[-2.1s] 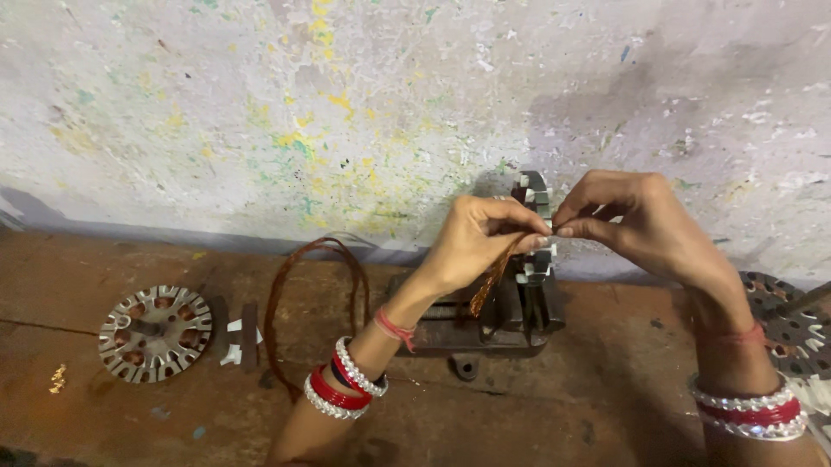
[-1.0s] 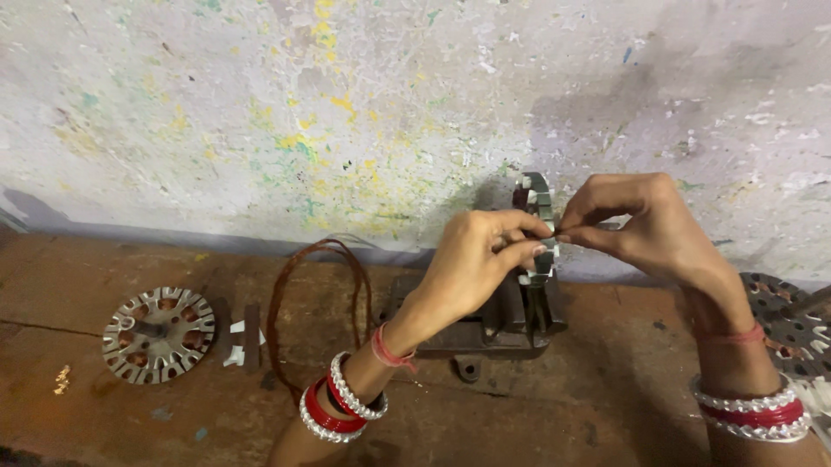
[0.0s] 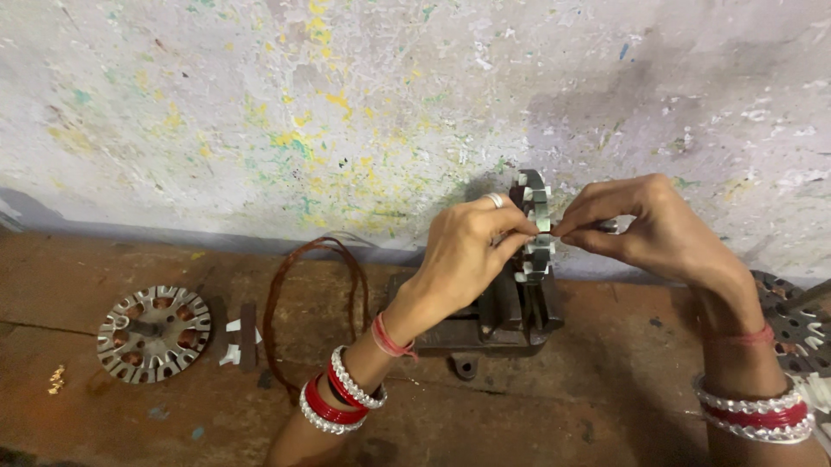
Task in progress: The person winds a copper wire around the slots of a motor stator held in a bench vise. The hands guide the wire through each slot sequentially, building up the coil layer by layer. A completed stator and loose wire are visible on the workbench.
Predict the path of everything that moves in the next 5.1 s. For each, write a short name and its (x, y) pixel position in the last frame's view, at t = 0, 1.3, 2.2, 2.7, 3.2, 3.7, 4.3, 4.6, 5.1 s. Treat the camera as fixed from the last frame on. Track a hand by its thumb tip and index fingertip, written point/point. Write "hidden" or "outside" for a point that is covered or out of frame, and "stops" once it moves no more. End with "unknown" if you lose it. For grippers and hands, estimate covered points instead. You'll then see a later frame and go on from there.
copper wire coil: (545, 233) (525, 234) (528, 231) (526, 230) (524, 230) (524, 230) (518, 229) (504, 222) (488, 236)
left hand: (528, 235)/(531, 228) (515, 232)/(517, 229) (514, 227)/(515, 222) (492, 225)/(517, 215) (496, 231)/(517, 221) (514, 224)/(520, 217) (503, 228)/(499, 227) (484, 216)/(467, 237) (482, 238)/(467, 258)
right hand: (574, 242)/(559, 233) (571, 229)/(565, 216) (560, 228)/(558, 216) (559, 229)/(560, 218) (560, 229)/(557, 215) (558, 230)/(556, 214) (582, 215)/(575, 206) (535, 235)/(530, 218) (499, 272)/(496, 238)

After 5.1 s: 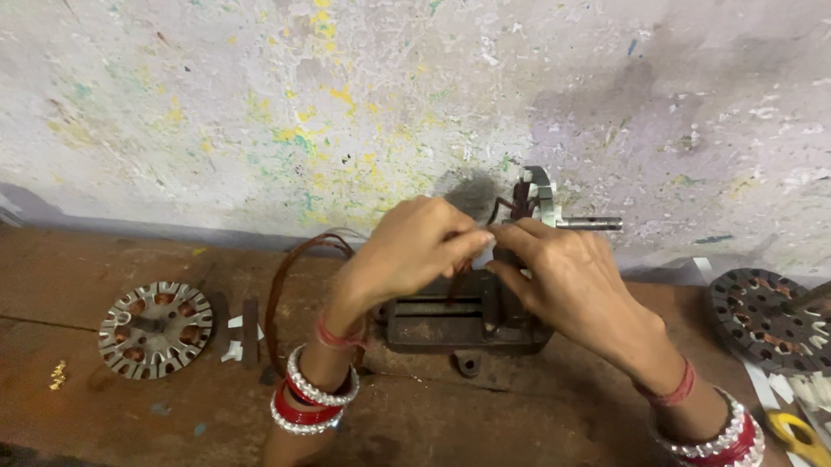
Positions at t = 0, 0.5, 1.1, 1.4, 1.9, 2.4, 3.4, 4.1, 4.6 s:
copper wire coil: (486, 233) (487, 239) (509, 234) (533, 244) (545, 237) (548, 236) (548, 239) stops
left hand: (480, 235)/(466, 256) (488, 235)/(520, 225) (505, 233)/(509, 222) (508, 224)/(510, 216) (511, 212)/(516, 201) (521, 206)/(527, 194) (520, 206)/(526, 195) (518, 211)/(523, 200) (514, 211)/(517, 198)
right hand: (497, 269)/(494, 235) (510, 262)/(500, 250) (537, 245)/(520, 215) (553, 226)/(543, 206) (571, 197)/(565, 186) (568, 197)/(562, 187) (560, 197)/(561, 191) (567, 200)/(563, 193) (573, 210)/(569, 201)

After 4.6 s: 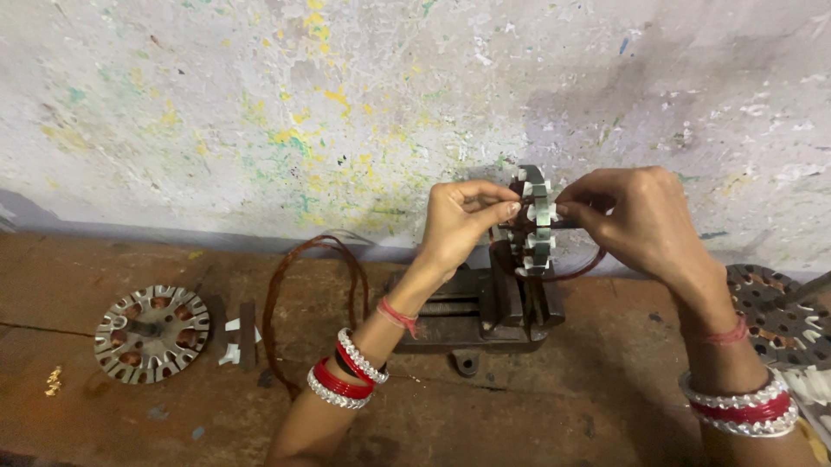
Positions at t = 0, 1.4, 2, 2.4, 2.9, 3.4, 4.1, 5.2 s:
copper wire coil: (545, 241) (544, 248) (548, 256) (548, 258) (553, 261) (550, 262) (549, 258) (541, 252)
left hand: (514, 209)/(517, 196) (515, 208)/(519, 200) (514, 209)/(520, 202) (515, 209)/(519, 206) (518, 213)/(522, 211) (515, 213)/(519, 211) (502, 213)/(503, 207) (596, 314)/(578, 241)
right hand: (572, 207)/(568, 198) (565, 217)/(562, 201) (564, 220)/(562, 214) (569, 224)/(565, 214) (565, 219)/(556, 211) (567, 218)/(560, 216) (571, 224)/(564, 216) (588, 234)/(594, 239)

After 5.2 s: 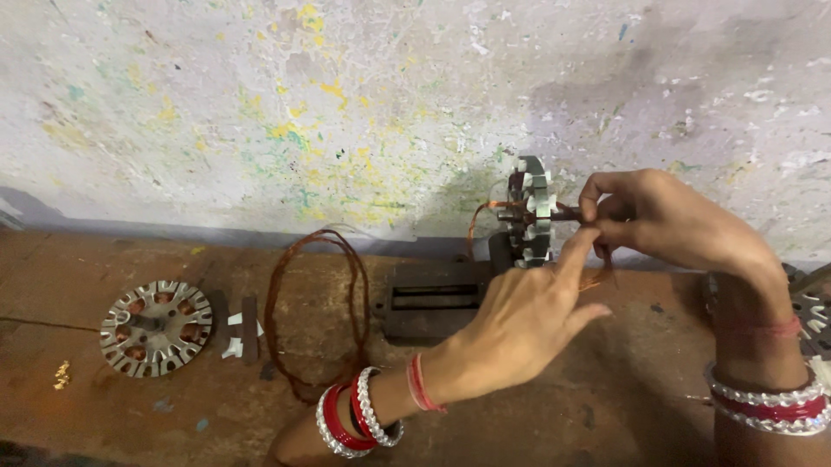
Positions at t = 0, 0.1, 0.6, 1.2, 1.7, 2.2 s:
copper wire coil: (540, 246) (539, 246) (532, 230) (525, 225) (538, 224) (518, 217)
left hand: (597, 310)/(578, 236) (588, 290)/(579, 248) (539, 247)/(543, 244) (527, 272)/(525, 176) (549, 231)/(549, 193) (489, 226)/(505, 203)
right hand: (588, 228)/(594, 233) (593, 229)/(594, 236) (584, 242)/(572, 237) (570, 236)/(571, 243) (559, 234)/(554, 233) (564, 230)/(562, 229)

